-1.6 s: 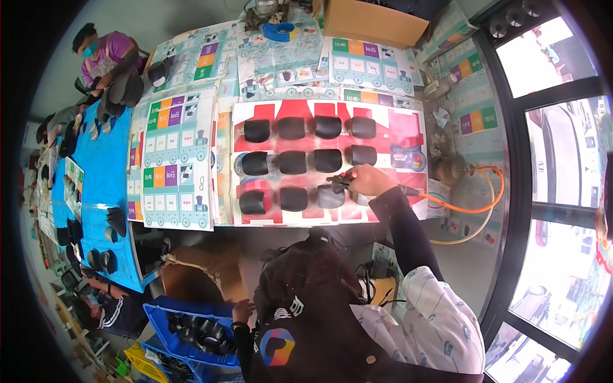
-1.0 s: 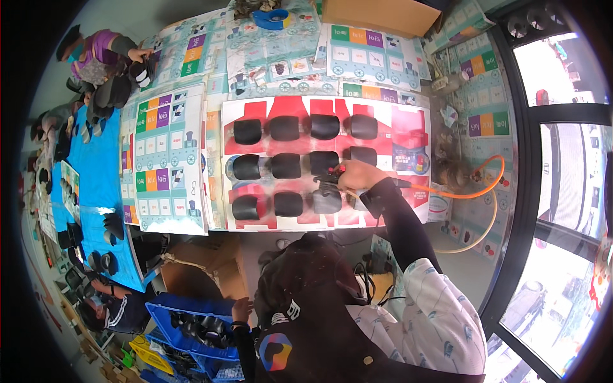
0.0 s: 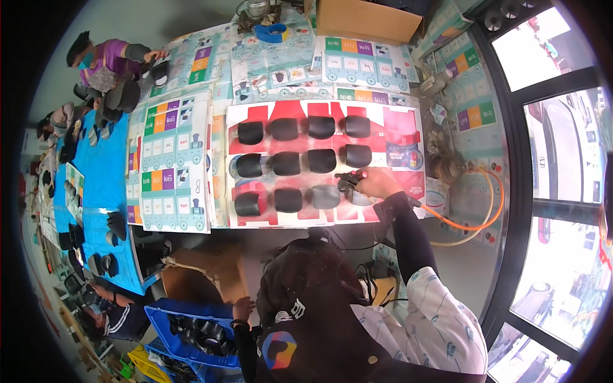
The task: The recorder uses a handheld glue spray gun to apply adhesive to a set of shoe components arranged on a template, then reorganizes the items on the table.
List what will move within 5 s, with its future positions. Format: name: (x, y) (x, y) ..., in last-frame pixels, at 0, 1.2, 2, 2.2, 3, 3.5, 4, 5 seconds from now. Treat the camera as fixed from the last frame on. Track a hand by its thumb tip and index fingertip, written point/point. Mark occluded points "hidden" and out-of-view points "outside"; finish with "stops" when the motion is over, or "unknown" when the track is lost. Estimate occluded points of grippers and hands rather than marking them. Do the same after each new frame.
black glue spray gun with orange hose: (350, 181) (309, 214) (305, 222) (304, 227) (313, 221) (299, 201) (294, 178) (309, 177)
left hand: (247, 295)/(249, 295) (263, 318)/(263, 313) (261, 317)/(263, 313) (260, 318)/(263, 315) (262, 316)/(263, 313) (254, 314)/(255, 312) (237, 304)/(238, 302) (237, 300)/(240, 300)
right hand: (360, 187)/(362, 186) (314, 220)/(312, 211) (310, 227)/(306, 215) (311, 232)/(308, 221) (323, 223)/(320, 217) (308, 203)/(305, 195) (303, 184)/(300, 174) (318, 181)/(318, 179)

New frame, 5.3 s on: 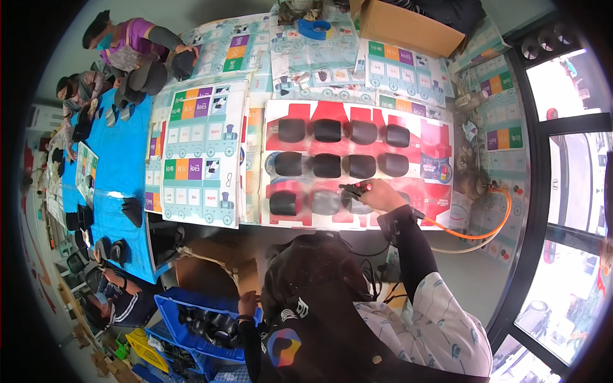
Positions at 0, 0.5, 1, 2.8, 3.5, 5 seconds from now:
black glue spray gun with orange hose: (354, 190) (349, 210) (458, 243) (299, 219) (300, 218) (287, 193)
left hand: (254, 290)/(255, 290) (251, 288)/(252, 287) (253, 291)/(253, 289) (249, 305)/(250, 302) stops
right hand: (364, 193)/(360, 187) (358, 214)/(356, 206) (450, 260)/(464, 245) (305, 223)/(299, 213) (305, 225)/(300, 216) (295, 194)/(293, 189)

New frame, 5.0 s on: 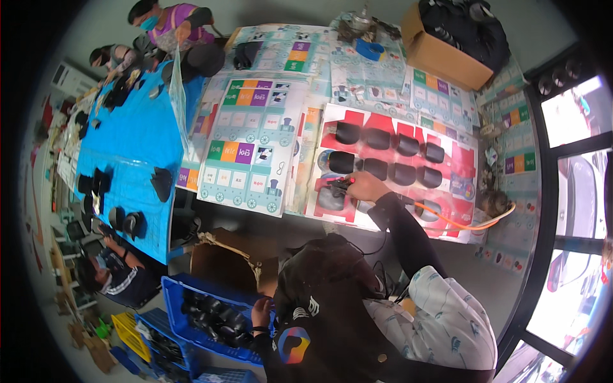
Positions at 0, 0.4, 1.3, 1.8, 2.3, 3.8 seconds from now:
black glue spray gun with orange hose: (341, 185) (343, 177) (359, 183) (356, 201) (353, 204) (352, 168)
right hand: (350, 186)/(346, 183) (353, 182)/(353, 181) (368, 191)/(367, 192) (364, 203)/(361, 195) (356, 208)/(356, 198) (363, 173)/(359, 165)

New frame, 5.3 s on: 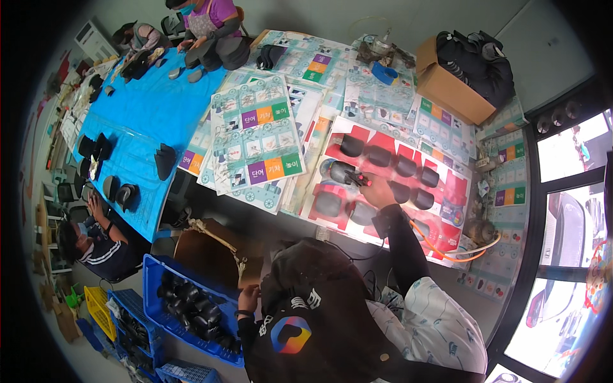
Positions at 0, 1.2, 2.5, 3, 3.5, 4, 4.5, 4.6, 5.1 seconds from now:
black glue spray gun with orange hose: (356, 178) (358, 150) (368, 156) (364, 152) (360, 176) (393, 192) (389, 183) (386, 182) (393, 185)
left hand: (257, 286)/(257, 284) (253, 283)/(253, 282) (256, 274)/(255, 274) (262, 274)/(262, 274) (259, 274)/(259, 273) (271, 283)/(271, 282) (277, 286)/(278, 285) stops
right hand: (365, 184)/(361, 174) (365, 158)/(367, 159) (376, 159)/(377, 162) (371, 157)/(370, 161) (369, 185)/(367, 181) (399, 196)/(395, 191) (393, 187)/(391, 182) (392, 185)/(390, 181) (398, 186)/(398, 185)

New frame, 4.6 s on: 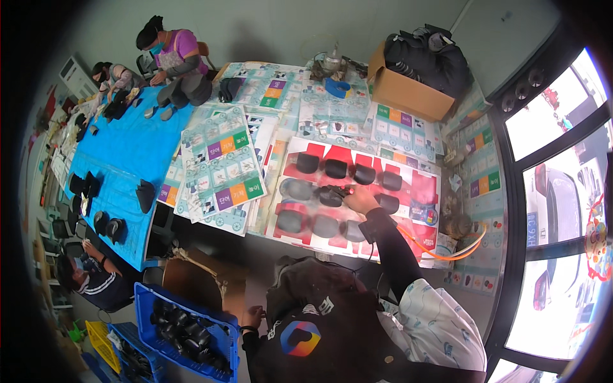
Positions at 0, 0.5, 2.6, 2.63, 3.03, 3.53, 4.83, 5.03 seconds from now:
black glue spray gun with orange hose: (342, 192) (349, 194) (342, 204) (342, 204) (352, 202) (339, 184) (349, 174) (352, 174)
right hand: (348, 195)/(346, 191) (354, 195)/(354, 194) (350, 207)/(346, 200) (349, 207)/(345, 200) (358, 205)/(356, 199) (348, 183)/(345, 181) (357, 178)/(360, 181) (361, 178)/(361, 183)

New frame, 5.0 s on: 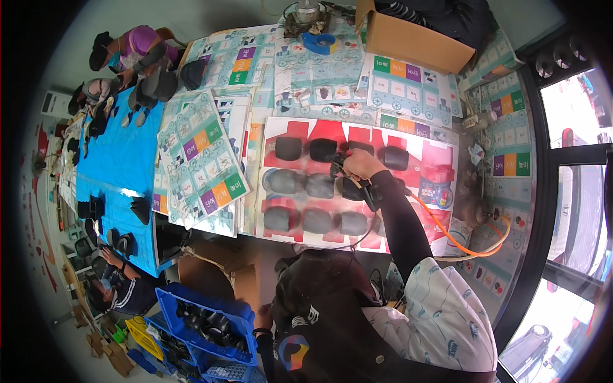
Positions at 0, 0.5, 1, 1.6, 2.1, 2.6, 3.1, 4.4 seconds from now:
black glue spray gun with orange hose: (340, 164) (344, 167) (331, 176) (356, 186) (376, 202) (372, 191) (379, 194) (369, 202)
left hand: (271, 305)/(270, 302) (272, 303)/(273, 301) (275, 302)/(275, 300) (272, 304)/(272, 301) (286, 306)/(288, 305) (293, 310)/(294, 306) stops
right hand: (351, 168)/(353, 173) (353, 175)/(357, 176) (341, 180)/(341, 176) (362, 201)/(363, 191) (386, 208)/(383, 200) (379, 193)/(376, 184) (386, 195)/(384, 188) (378, 204)/(373, 195)

